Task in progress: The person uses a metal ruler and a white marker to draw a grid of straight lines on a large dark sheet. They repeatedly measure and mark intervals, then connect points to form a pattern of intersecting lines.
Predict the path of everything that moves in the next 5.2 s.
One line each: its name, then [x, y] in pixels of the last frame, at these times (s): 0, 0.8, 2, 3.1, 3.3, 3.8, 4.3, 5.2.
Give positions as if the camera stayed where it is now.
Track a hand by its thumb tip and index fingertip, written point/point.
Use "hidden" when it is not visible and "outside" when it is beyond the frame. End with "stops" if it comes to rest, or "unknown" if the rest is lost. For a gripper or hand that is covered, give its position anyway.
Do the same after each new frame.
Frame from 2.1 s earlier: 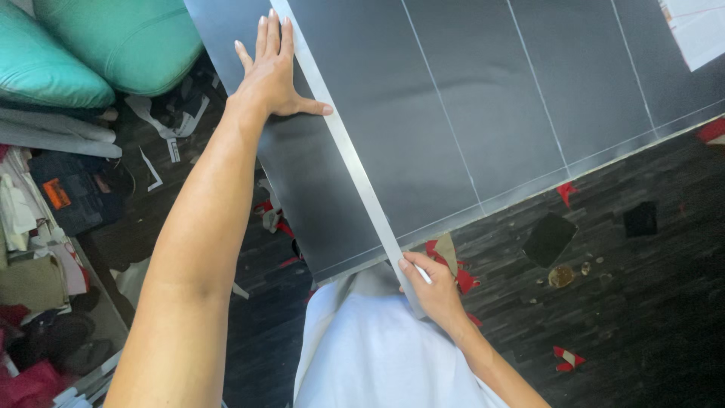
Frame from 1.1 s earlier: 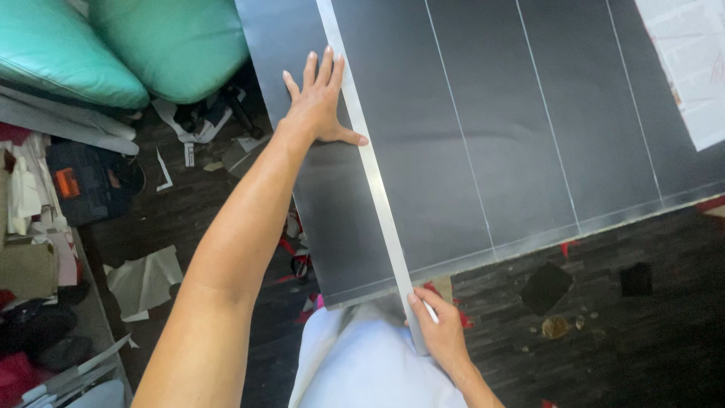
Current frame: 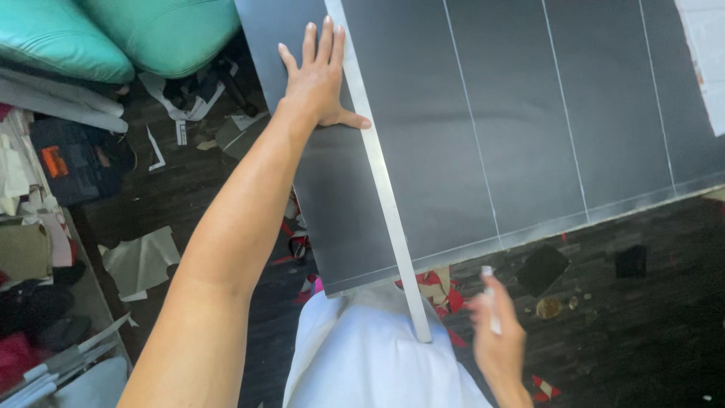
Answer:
long metal ruler: [373, 145] [349, 133] [361, 183] outside outside outside stops
white marker pen: [492, 304] [352, 52] [438, 332] outside outside outside [563, 47] outside
small black tape measure: hidden hidden outside outside outside [571, 68] [489, 197] [661, 104]
newspaper pattern with notched blue edge: [705, 57] [705, 57] [705, 57] [705, 57] [705, 57] outside [545, 36] [551, 71]
left hand: [364, 134]/[334, 27] [362, 162]/[326, 63] [380, 231]/[344, 179] [656, 119]/[657, 64] [718, 59]/outside [535, 88]/[533, 91] [476, 234]/[482, 224] [669, 135]/[613, 120]
right hand: [477, 296]/[481, 274] [347, 46]/[343, 40] [430, 320]/[425, 318] outside outside [603, 47]/[607, 6] [582, 77]/[553, 76] outside/[716, 77]

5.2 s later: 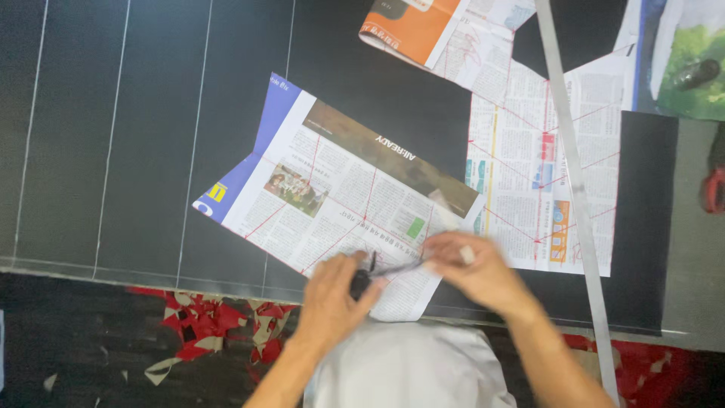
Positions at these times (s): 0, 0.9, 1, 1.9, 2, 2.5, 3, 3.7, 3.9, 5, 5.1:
white marker pen: [466, 254] [403, 195] [377, 176] [311, 154] [312, 157] [338, 165] [350, 191] [442, 206] [442, 207] [441, 215] [440, 215]
small black tape measure: [362, 281] [263, 242] [272, 243] [245, 282] [236, 295] [236, 308] [262, 280] [298, 242] [298, 241] [417, 207] [421, 205]
newspaper pattern with notched blue edge: [346, 198] [338, 196] [330, 193] [330, 193] [330, 193] [328, 197] [331, 222] [331, 223] [338, 217] stops
left hand: [380, 285]/[361, 257] [273, 233]/[268, 229] [284, 233]/[280, 231] [264, 270]/[257, 265] [257, 282]/[250, 280] [260, 290]/[255, 290] [279, 262]/[276, 259] [307, 239]/[304, 233] [305, 240]/[301, 233] [413, 207]/[406, 205] [415, 205]/[408, 205]
right hand: [432, 270]/[429, 251] [378, 230]/[376, 203] [363, 207]/[350, 189] [319, 185]/[305, 185] [321, 185]/[305, 185] [330, 200]/[320, 180] [353, 221]/[343, 213] [419, 235]/[420, 212] [421, 237]/[422, 213] stops

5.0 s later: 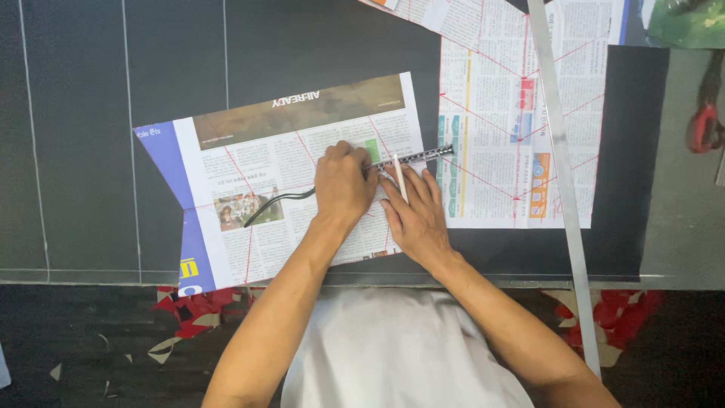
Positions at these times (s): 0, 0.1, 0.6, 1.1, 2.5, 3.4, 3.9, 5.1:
white marker pen: [400, 178] [399, 177] [403, 176] [450, 166] [423, 204] [424, 202] [424, 204] [221, 134]
small black tape measure: [367, 170] [370, 168] [372, 169] [374, 171] [383, 167] [389, 164] [390, 164] [188, 297]
newspaper pattern with notched blue edge: [294, 184] [294, 184] [294, 184] [294, 184] [294, 184] [294, 184] [294, 184] [245, 128]
left hand: [372, 171]/[365, 169] [375, 169]/[367, 169] [378, 170]/[368, 170] [381, 172]/[371, 171] [388, 169]/[373, 161] [394, 165]/[380, 155] [394, 164]/[378, 156] [194, 283]/[188, 295]
right hand: [384, 205]/[384, 178] [384, 204]/[384, 178] [386, 206]/[386, 181] [431, 196]/[421, 171] [410, 230]/[396, 211] [409, 232]/[396, 211] [411, 232]/[396, 211] [214, 156]/[203, 123]

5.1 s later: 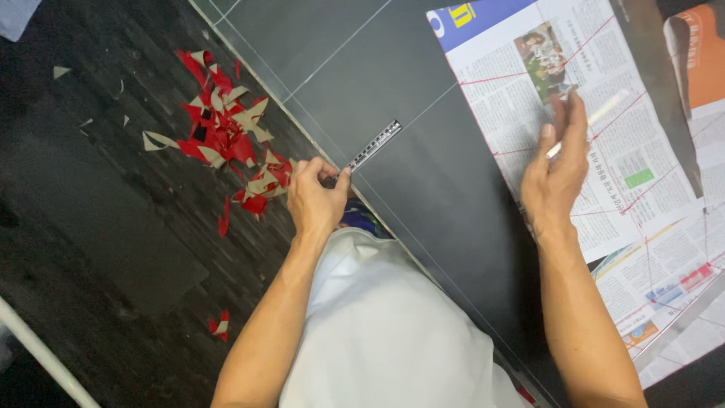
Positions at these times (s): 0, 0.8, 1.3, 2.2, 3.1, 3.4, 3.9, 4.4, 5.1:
white marker pen: [589, 122] [460, 141] [448, 141] [449, 141] [445, 151] [450, 153] [449, 159] [458, 129] [419, 119]
small black tape measure: [332, 180] [333, 185] [336, 185] [334, 189] [269, 121] [273, 121] [266, 131] [292, 140] [313, 168]
newspaper pattern with notched blue edge: [578, 125] [585, 144] stops
left hand: [347, 174]/[332, 178] [351, 178]/[337, 183] [353, 179]/[338, 184] [353, 182]/[336, 187] [287, 116]/[271, 124] [289, 118]/[274, 124] [282, 121]/[269, 125] [306, 136]/[292, 139] [326, 161]/[312, 167]
right hand: [551, 127]/[579, 94] [433, 140]/[433, 127] [422, 143]/[419, 133] [423, 141]/[423, 135] [417, 150]/[416, 143] [422, 153]/[422, 146] [427, 160]/[425, 153] [430, 125]/[424, 115] [394, 123]/[391, 113]

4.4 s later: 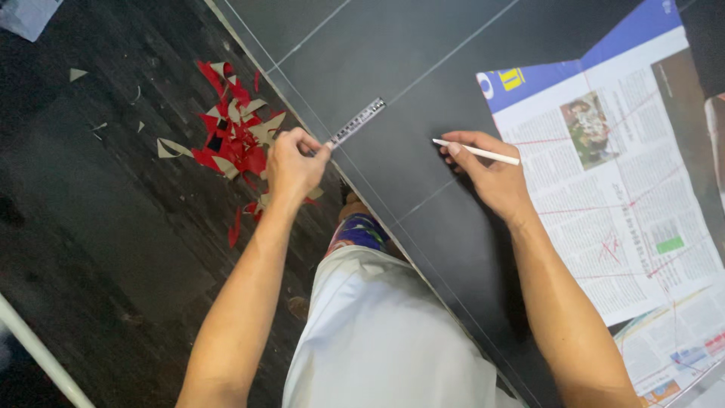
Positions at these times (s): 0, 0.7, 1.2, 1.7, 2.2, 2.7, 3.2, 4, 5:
white marker pen: [478, 152] [441, 140] [439, 137] [434, 133] [447, 141] [454, 133] [388, 61] [372, 59] [367, 57]
small black tape measure: [314, 151] [332, 179] [328, 180] [326, 179] [336, 184] [268, 133] [259, 108] [263, 118] [263, 115]
left hand: [328, 147]/[314, 149] [346, 173]/[332, 178] [343, 175]/[330, 178] [343, 172]/[328, 175] [352, 179]/[337, 182] [286, 126]/[271, 134] [275, 97]/[259, 104] [280, 109]/[267, 115] [279, 110]/[265, 115]
right hand: [452, 146]/[446, 137] [416, 142]/[413, 133] [413, 140]/[413, 133] [408, 135]/[409, 131] [421, 139]/[421, 136] [423, 129]/[419, 125] [361, 59]/[360, 51] [344, 64]/[342, 51] [342, 59]/[340, 54]

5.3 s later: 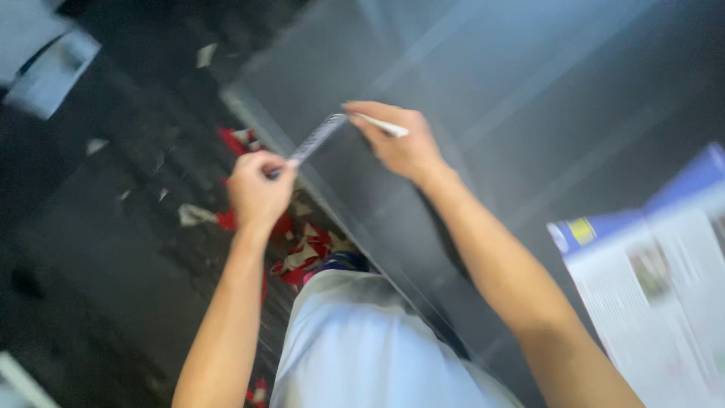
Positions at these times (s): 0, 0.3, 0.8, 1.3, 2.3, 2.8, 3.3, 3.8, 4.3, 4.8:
white marker pen: [379, 122] [477, 218] outside outside outside outside outside [593, 272] [580, 199] [520, 217]
small black tape measure: [275, 171] [379, 224] [553, 263] [572, 269] [591, 289] [613, 341] [567, 341] [362, 250] [368, 258] [366, 256]
newspaper pattern with notched blue edge: [663, 300] [663, 300] [663, 300] [663, 300] [663, 300] [663, 300] [663, 300] [663, 300] [675, 232] [656, 212]
left hand: [295, 164]/[283, 165] [394, 222]/[384, 216] [568, 282]/[571, 273] [566, 275]/[569, 268] [581, 295]/[587, 286] [613, 347]/[619, 341] [574, 347]/[570, 342] [383, 245]/[370, 248] [386, 254]/[373, 256] [381, 252]/[371, 253]
right hand: [356, 121]/[350, 109] [455, 213]/[453, 202] outside [655, 404]/[673, 405] outside/[668, 407] outside/[671, 406] outside [576, 262]/[591, 245] [561, 191]/[573, 168] [502, 203]/[493, 183]

